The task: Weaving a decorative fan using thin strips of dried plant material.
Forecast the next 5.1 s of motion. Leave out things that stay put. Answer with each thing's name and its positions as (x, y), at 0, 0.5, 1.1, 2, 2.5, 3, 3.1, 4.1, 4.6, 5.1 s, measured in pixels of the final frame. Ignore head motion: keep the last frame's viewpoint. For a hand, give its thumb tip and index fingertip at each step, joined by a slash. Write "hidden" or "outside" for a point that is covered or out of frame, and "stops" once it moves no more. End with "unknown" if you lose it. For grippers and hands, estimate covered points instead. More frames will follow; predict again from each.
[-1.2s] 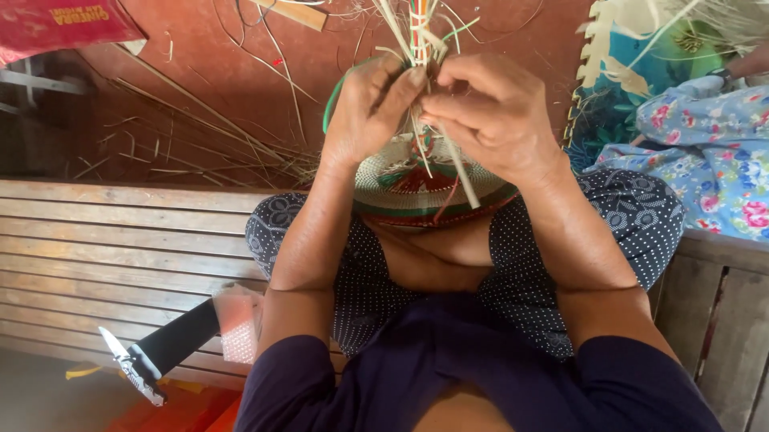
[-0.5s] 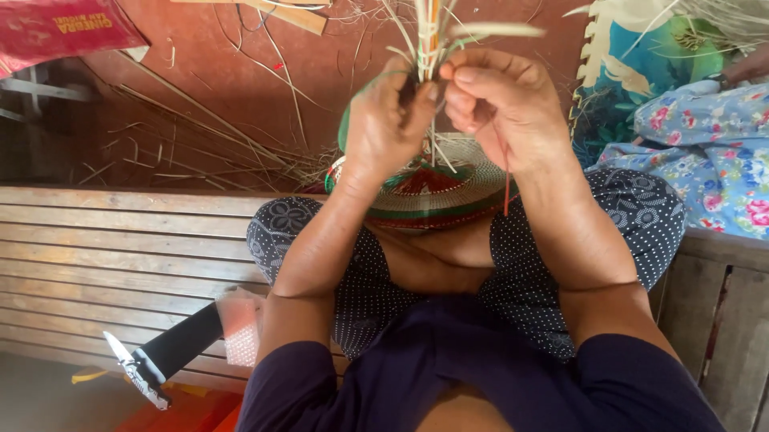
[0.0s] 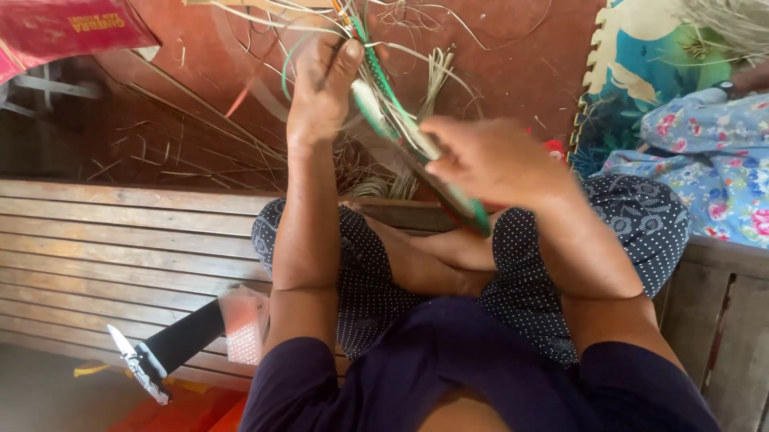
woven fan with braided handle and loose strips: (406, 134) (407, 166) (422, 156) (424, 171) (437, 174) (436, 176) (433, 175) (431, 165) (434, 166) (421, 166)
left hand: (360, 42)/(387, 52) (389, 90)/(414, 90) (414, 100)/(455, 66) (422, 82)/(451, 71) (444, 100)/(459, 83) (442, 94)/(430, 120) (434, 98)/(434, 113) (422, 70)/(444, 55) (431, 103)/(458, 115) (426, 93)/(414, 114)
right hand: (430, 167)/(421, 138) (475, 200)/(459, 181) (482, 30)/(467, 46) (410, 100)/(420, 84) (475, 83)/(492, 70) (441, 104)/(457, 96) (429, 106)/(439, 102) (445, 99)/(451, 78) (469, 66)/(476, 91) (436, 117)/(435, 95)

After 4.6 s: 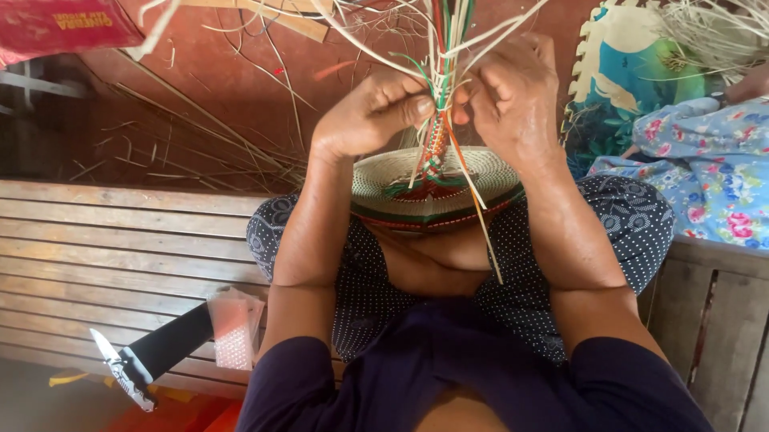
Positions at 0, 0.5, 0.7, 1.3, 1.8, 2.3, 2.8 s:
left hand: (435, 106)/(459, 118) (429, 96)/(416, 117) (434, 98)/(423, 118) (445, 107)/(425, 126) (432, 98)/(429, 121) (429, 93)/(397, 121) (437, 95)/(427, 114)
right hand: (469, 72)/(476, 96) (438, 120)/(438, 99) (427, 107)/(429, 106) (455, 86)/(452, 75) (432, 107)/(427, 124) (445, 119)/(459, 95) (432, 93)/(442, 90)

